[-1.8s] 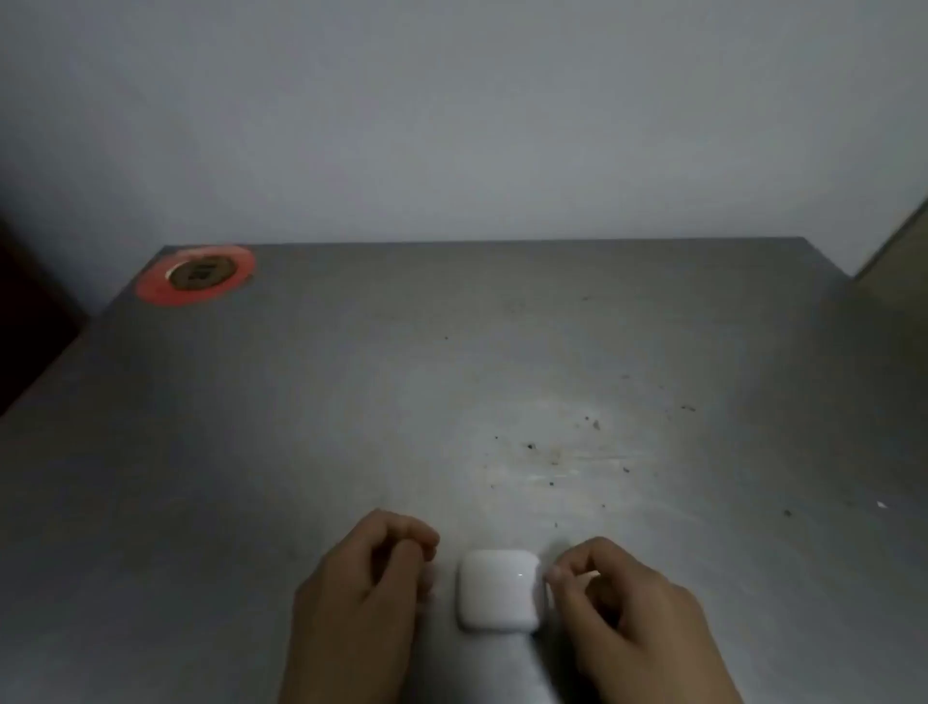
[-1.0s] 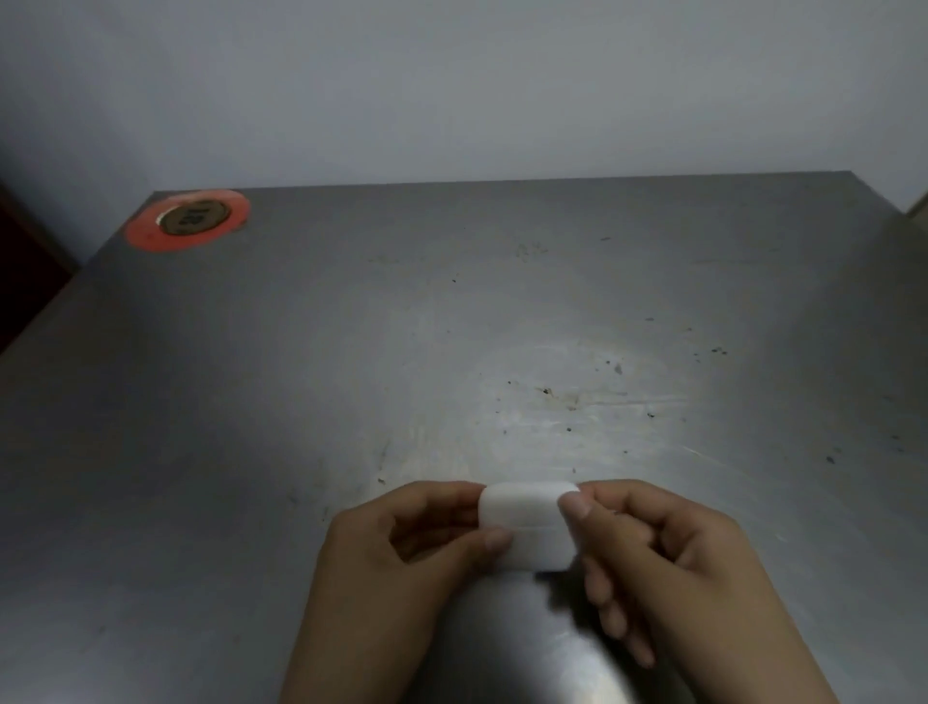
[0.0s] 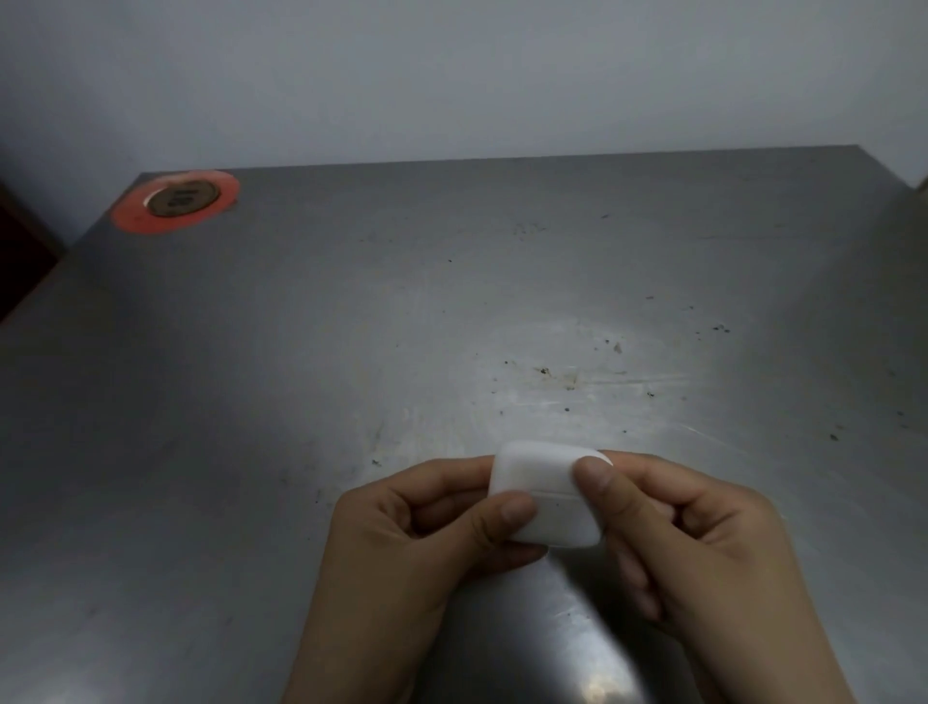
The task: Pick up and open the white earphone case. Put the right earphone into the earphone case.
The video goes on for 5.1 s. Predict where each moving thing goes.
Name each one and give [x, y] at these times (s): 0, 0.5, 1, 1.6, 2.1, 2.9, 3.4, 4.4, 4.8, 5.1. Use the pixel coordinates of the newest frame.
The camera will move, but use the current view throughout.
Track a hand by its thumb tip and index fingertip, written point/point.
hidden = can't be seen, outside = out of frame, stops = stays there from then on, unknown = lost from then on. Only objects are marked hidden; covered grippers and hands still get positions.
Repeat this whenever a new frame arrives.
white earphone case: [548, 494] [548, 505] [553, 506] [561, 508] [568, 516] [500, 466] [523, 476] stops
white earbud: hidden hidden hidden hidden hidden [634, 531] [630, 537] [521, 486] [514, 478] [511, 483]
left hand: [546, 539]/[552, 483] [547, 551]/[552, 487] [551, 560]/[559, 490] [587, 591]/[565, 503] [576, 603]/[565, 518] [506, 559]/[484, 466] [535, 564]/[506, 473] [539, 548]/[523, 480] [538, 541]/[525, 473] [535, 540]/[524, 472]
right hand: [598, 483]/[553, 472] [605, 488]/[555, 482] [600, 479]/[556, 510] [575, 464]/[630, 579] [619, 464]/[617, 549] [631, 561]/[642, 527] [603, 571]/[609, 546] [511, 510]/[529, 499] [509, 496]/[512, 471] [516, 496]/[512, 482]

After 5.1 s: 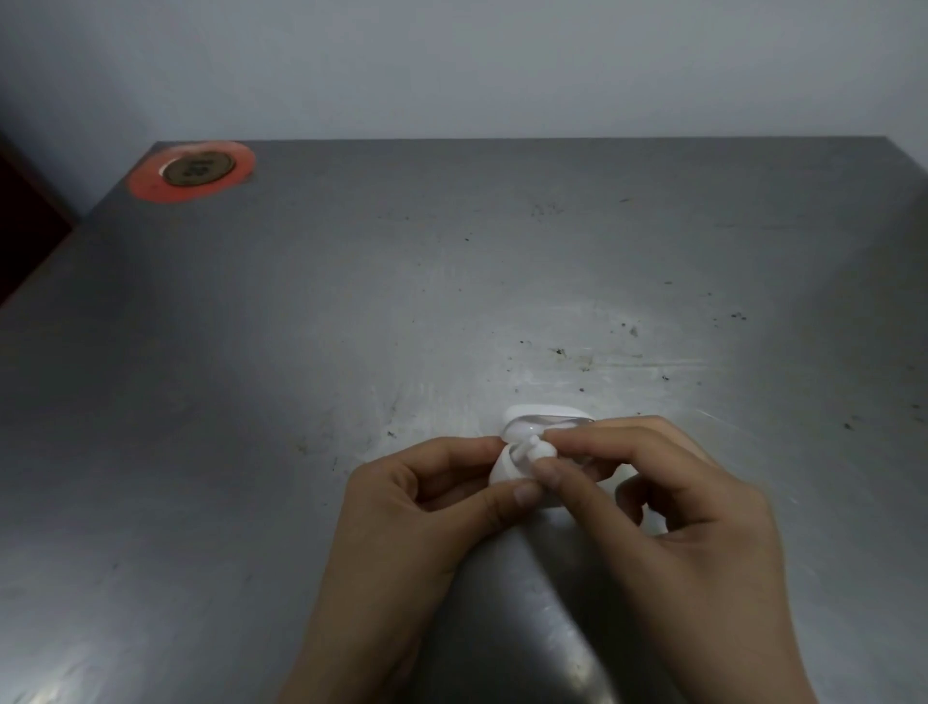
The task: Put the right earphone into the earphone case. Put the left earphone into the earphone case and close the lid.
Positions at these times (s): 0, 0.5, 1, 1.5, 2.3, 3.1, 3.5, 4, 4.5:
white earphone case: [542, 454] [540, 457] [531, 451] [552, 458] [556, 462] [563, 459] [560, 458] [580, 480] [569, 481]
white earbud: [534, 451] [524, 460] [509, 443] [529, 452] [534, 459] [552, 461] [547, 460] stops
white earbud: [679, 502] [679, 502] [679, 502] [666, 482] [609, 457] [580, 450] [575, 453] [610, 476] [598, 475]
left hand: [555, 508]/[543, 444] [549, 507]/[540, 449] [527, 492]/[523, 444] [546, 506]/[544, 458] [555, 511]/[548, 453] [578, 518]/[561, 449] [565, 516]/[553, 453] [553, 518]/[565, 476] [543, 513]/[563, 477]
right hand: [539, 463]/[534, 451] [541, 479]/[518, 449] [714, 455]/[710, 431] [642, 499]/[648, 494] [631, 456]/[610, 461] [581, 427]/[605, 479] [575, 435]/[606, 456] [628, 427]/[577, 465] [641, 471]/[591, 423]

